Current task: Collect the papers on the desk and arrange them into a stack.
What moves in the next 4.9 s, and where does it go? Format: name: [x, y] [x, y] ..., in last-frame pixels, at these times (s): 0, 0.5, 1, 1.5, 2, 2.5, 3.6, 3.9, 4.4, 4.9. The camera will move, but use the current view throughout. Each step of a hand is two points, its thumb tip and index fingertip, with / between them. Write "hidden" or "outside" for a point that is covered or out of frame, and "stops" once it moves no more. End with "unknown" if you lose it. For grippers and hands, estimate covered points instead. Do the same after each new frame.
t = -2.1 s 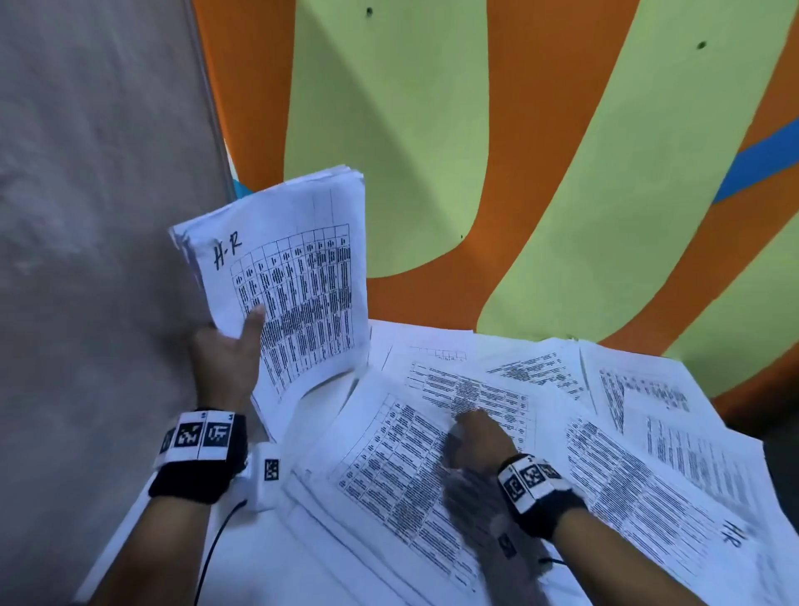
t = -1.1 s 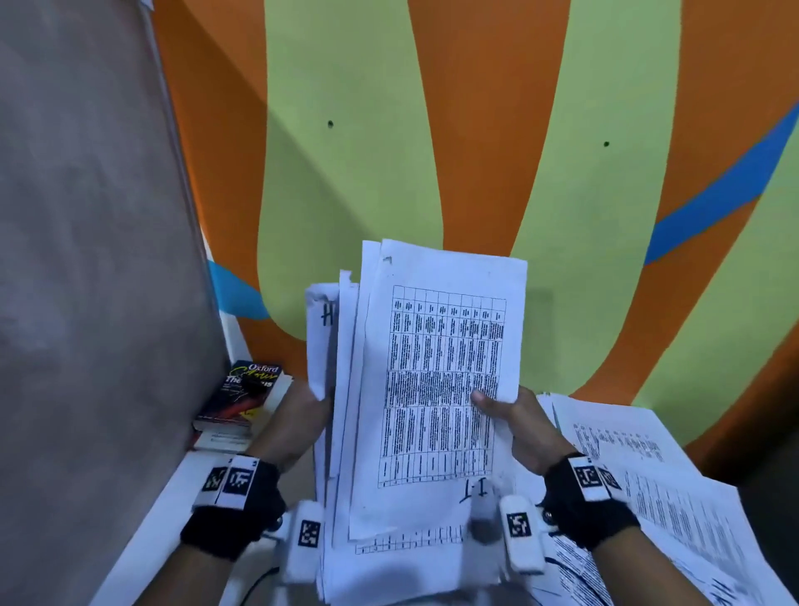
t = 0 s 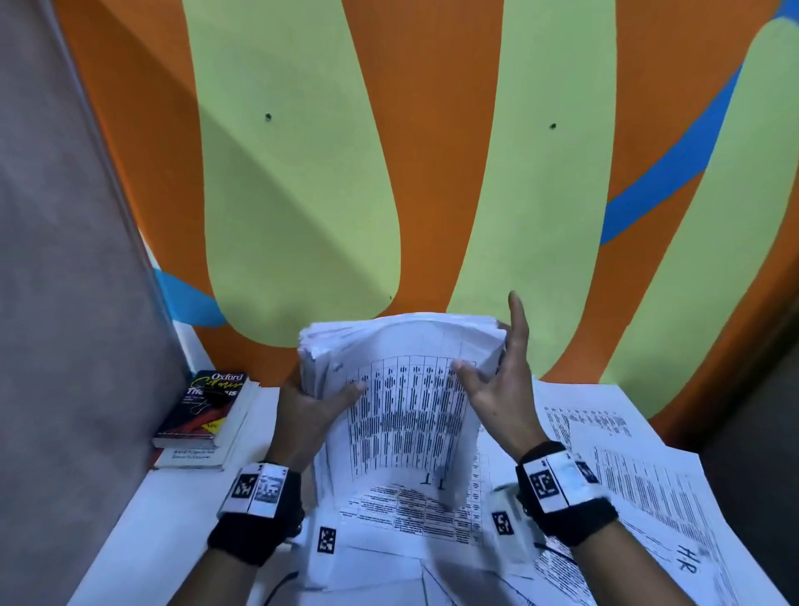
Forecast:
stack of printed papers: [402, 412] [403, 395] [365, 381] [331, 370] [303, 364] [319, 359] [395, 370] [419, 380] [446, 383] [492, 410]
printed sheets marked IT: [406, 419] [405, 401] [369, 387] [336, 377] [313, 372] [327, 366] [400, 379] [424, 390] [452, 387] hidden
printed table sheet: [406, 512] [406, 512] [406, 512] [414, 474] [420, 472] [565, 475] [685, 492] [708, 497] outside [627, 365]
printed table sheet: [649, 494] [649, 494] [649, 494] [649, 494] [649, 494] [649, 494] [649, 494] [646, 569] [688, 424] [500, 374]
left hand: [365, 385]/[344, 365] [352, 363]/[345, 382] [329, 375]/[296, 415] [298, 374]/[285, 411] [279, 365]/[260, 403] [301, 358]/[290, 392] [376, 374]/[355, 415] [399, 381]/[375, 418] [429, 368]/[398, 397] [457, 372]/[458, 370]
right hand: [459, 361]/[504, 298] [459, 356]/[463, 340] [452, 446]/[456, 425] [433, 453]/[432, 428] [431, 432]/[428, 432] [583, 468]/[602, 473] [698, 516]/[715, 522] [717, 519]/[728, 537] [762, 421]/[769, 415] [570, 409]/[560, 393]

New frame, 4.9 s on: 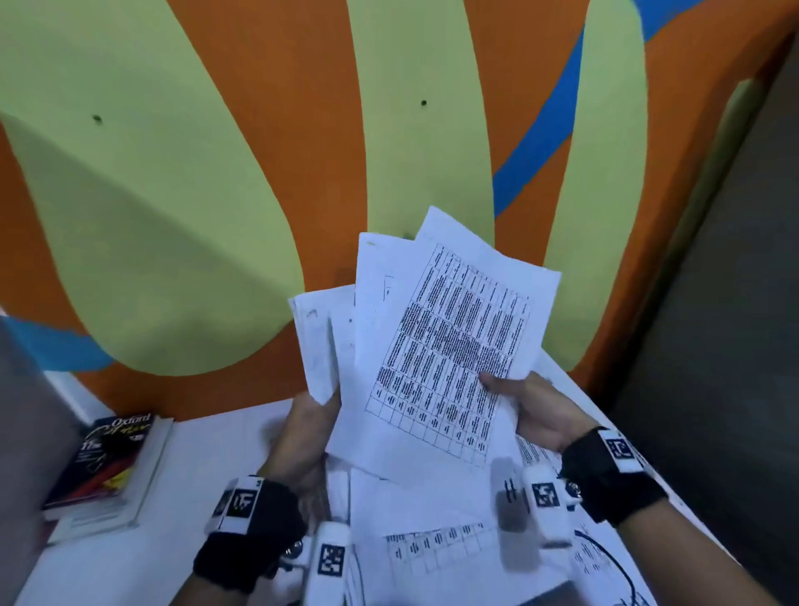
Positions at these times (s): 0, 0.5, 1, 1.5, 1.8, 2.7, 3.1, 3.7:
stack of printed papers: [406, 400] [370, 372] [365, 395] [360, 396] [367, 406] [336, 394] [332, 396] [339, 402]
printed table sheet: [449, 347] [393, 327] [366, 402] [360, 403] [372, 412] [345, 399] [343, 402] [347, 409]
printed table sheet: [406, 362] [334, 349] hidden hidden hidden hidden hidden hidden
printed table sheet: [505, 387] [505, 387] [505, 387] [505, 387] [505, 387] [553, 410] [543, 454] [498, 469]
left hand: [359, 370]/[366, 366] [327, 404]/[315, 372] [310, 380]/[292, 395] [322, 396]/[309, 388] [334, 419]/[308, 454] [315, 416]/[303, 441] [311, 413]/[295, 438] [314, 423]/[302, 432]
right hand: [480, 382]/[471, 368] [420, 380]/[429, 341] [412, 362]/[417, 332] [416, 374]/[417, 343] [420, 419]/[427, 389] [613, 410]/[610, 400] [594, 480]/[619, 489] [528, 514]/[569, 483]

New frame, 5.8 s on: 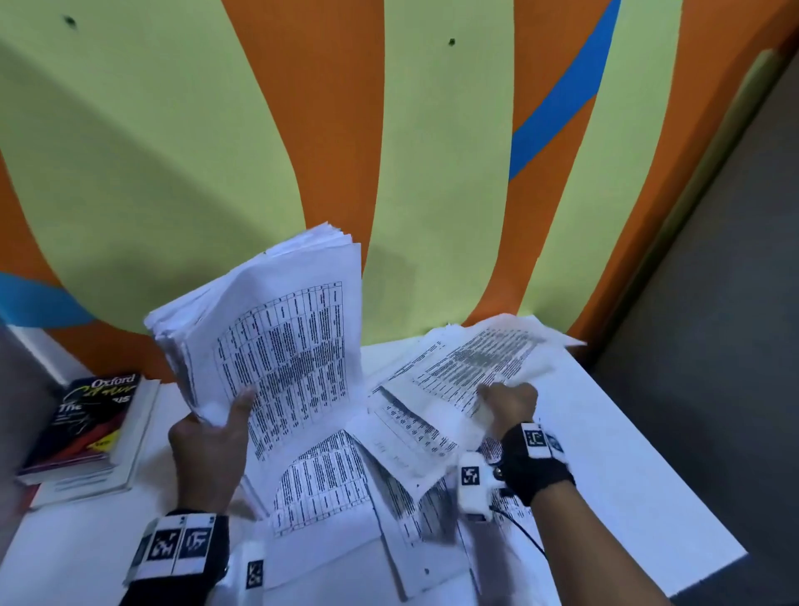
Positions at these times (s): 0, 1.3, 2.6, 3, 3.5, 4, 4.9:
stack of printed papers: [275, 362] [394, 396] [379, 370] [370, 364] [297, 359] [224, 354] [166, 384]
printed table sheet: [474, 365] [405, 326] [389, 383] [379, 375] [308, 370] [232, 365] [160, 395]
printed table sheet: [418, 431] [406, 479] hidden hidden hidden hidden hidden
printed sheet marked HR: [591, 530] [591, 530] [591, 530] [591, 530] [488, 455] [436, 434] [372, 397]
printed table sheet: [418, 519] [418, 519] [418, 519] [418, 519] [418, 519] [394, 482] hidden
left hand: [257, 390]/[247, 412] [311, 345]/[341, 349] [340, 359]/[324, 346] [336, 365]/[312, 395] [267, 378]/[245, 420] [200, 380]/[197, 407] [140, 404]/[134, 410]
right hand: [480, 389]/[494, 391] [437, 367]/[434, 348] [433, 338]/[441, 306] [430, 393]/[433, 355] [520, 452]/[550, 440] [473, 419]/[490, 429] [408, 392]/[414, 399]

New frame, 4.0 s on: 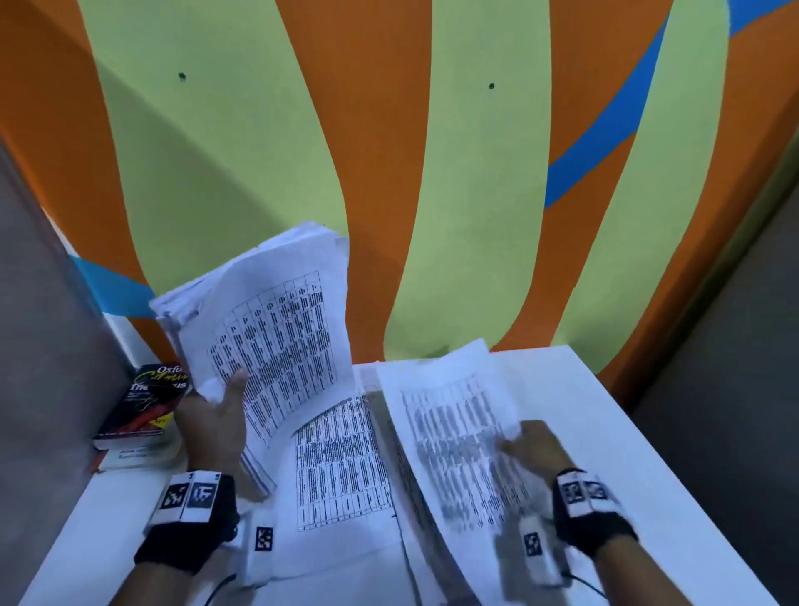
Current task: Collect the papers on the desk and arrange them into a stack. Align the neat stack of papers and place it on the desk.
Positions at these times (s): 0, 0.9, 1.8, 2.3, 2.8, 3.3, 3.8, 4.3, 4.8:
stack of printed papers: [268, 350] [219, 371] [199, 363] [362, 400] [375, 353] [362, 388] [362, 371] [369, 382] [395, 372]
printed table sheet: [275, 356] [226, 374] [207, 366] hidden hidden hidden hidden hidden hidden
printed sheet marked HR: [456, 452] [355, 406] [241, 333] [238, 382] [255, 321] hidden hidden hidden hidden
printed table sheet: [337, 469] [337, 469] [306, 386] hidden hidden hidden hidden hidden hidden
left hand: [246, 370]/[242, 394] [197, 385]/[192, 390] [191, 364]/[181, 360] [309, 375]/[323, 374] [327, 368]/[310, 369] [338, 384]/[323, 366] [326, 357]/[310, 338] [336, 372]/[323, 376] [380, 348]/[356, 363]
right hand: [493, 441]/[510, 452] [430, 405]/[435, 412] [428, 344]/[435, 329] [409, 389]/[406, 379] [410, 356]/[438, 312] [412, 322]/[408, 280] [420, 319]/[429, 296] [421, 364]/[429, 333] [422, 299]/[419, 299]

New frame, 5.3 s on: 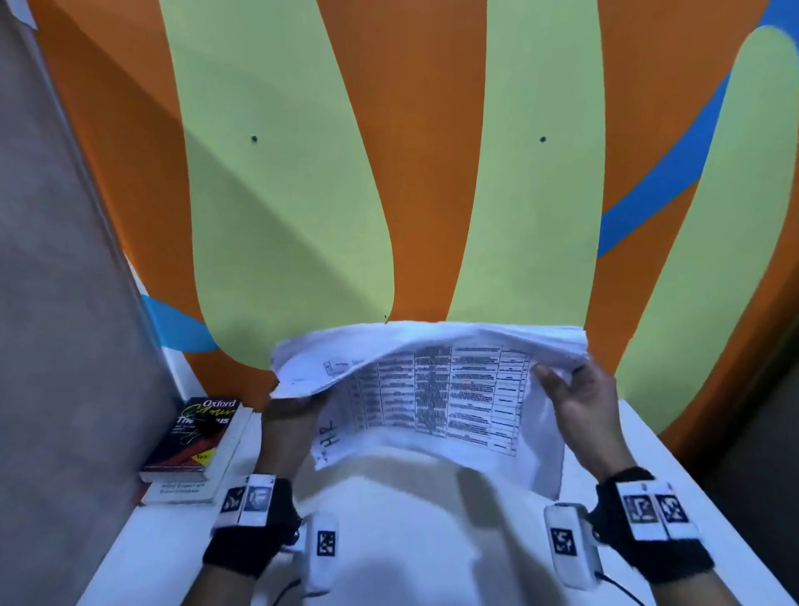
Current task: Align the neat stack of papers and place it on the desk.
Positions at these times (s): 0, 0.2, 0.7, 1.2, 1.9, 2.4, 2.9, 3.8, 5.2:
stack of printed papers: [431, 397] [428, 373] [423, 415] [426, 428] [428, 399] [419, 392] [421, 413] [438, 412] [395, 432]
left hand: [335, 387]/[338, 378] [340, 377]/[322, 364] [342, 431]/[320, 405] [346, 433]/[333, 419] [399, 367]/[377, 372] [368, 342]/[362, 335] [381, 369]/[375, 350] [390, 362]/[359, 318] [335, 346]/[312, 386]
right hand: [535, 368]/[536, 350] [525, 381]/[531, 358] [508, 431]/[518, 405] [511, 439]/[510, 439] [450, 377]/[451, 333] [471, 348]/[467, 325] [472, 386]/[474, 360] [489, 383]/[498, 357] [444, 403]/[446, 385]

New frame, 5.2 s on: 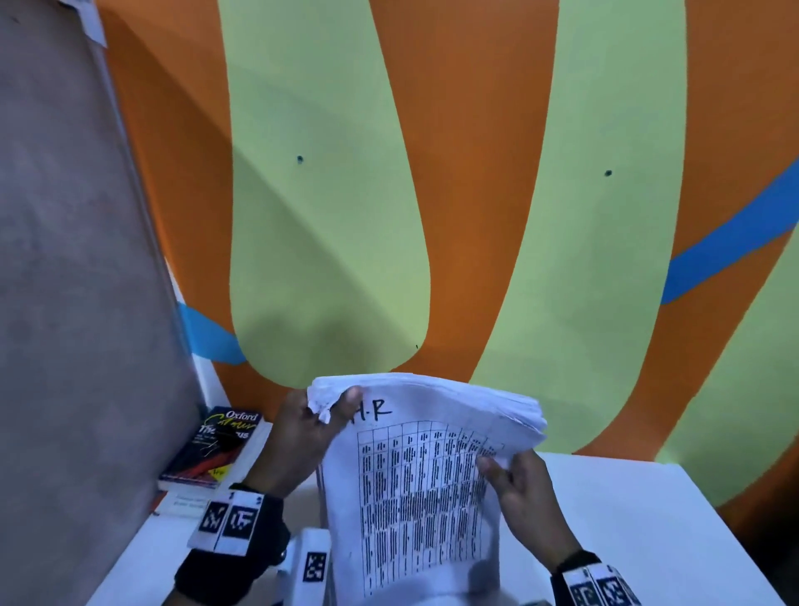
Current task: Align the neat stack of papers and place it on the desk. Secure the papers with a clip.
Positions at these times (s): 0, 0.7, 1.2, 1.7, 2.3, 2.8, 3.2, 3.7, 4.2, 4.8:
stack of printed papers: [418, 487] [193, 564] [7, 589] outside outside [25, 542] [237, 483] [418, 468] [431, 467] [442, 470]
black binder clip: hidden hidden hidden hidden hidden [245, 466] [394, 457] [513, 424] [487, 355] [471, 367]
left hand: [362, 389]/[334, 427] [67, 505]/[103, 487] outside outside outside outside [165, 372]/[176, 400] [364, 382]/[366, 405] [394, 388]/[416, 387] [423, 386]/[449, 388]
right hand: [475, 455]/[478, 433] [296, 420]/[305, 427] [235, 444]/[235, 441] [208, 443]/[205, 438] [196, 477]/[206, 459] [234, 484]/[252, 451] [396, 499]/[409, 449] [514, 468]/[506, 434] [529, 372]/[501, 348] [531, 373]/[519, 373]

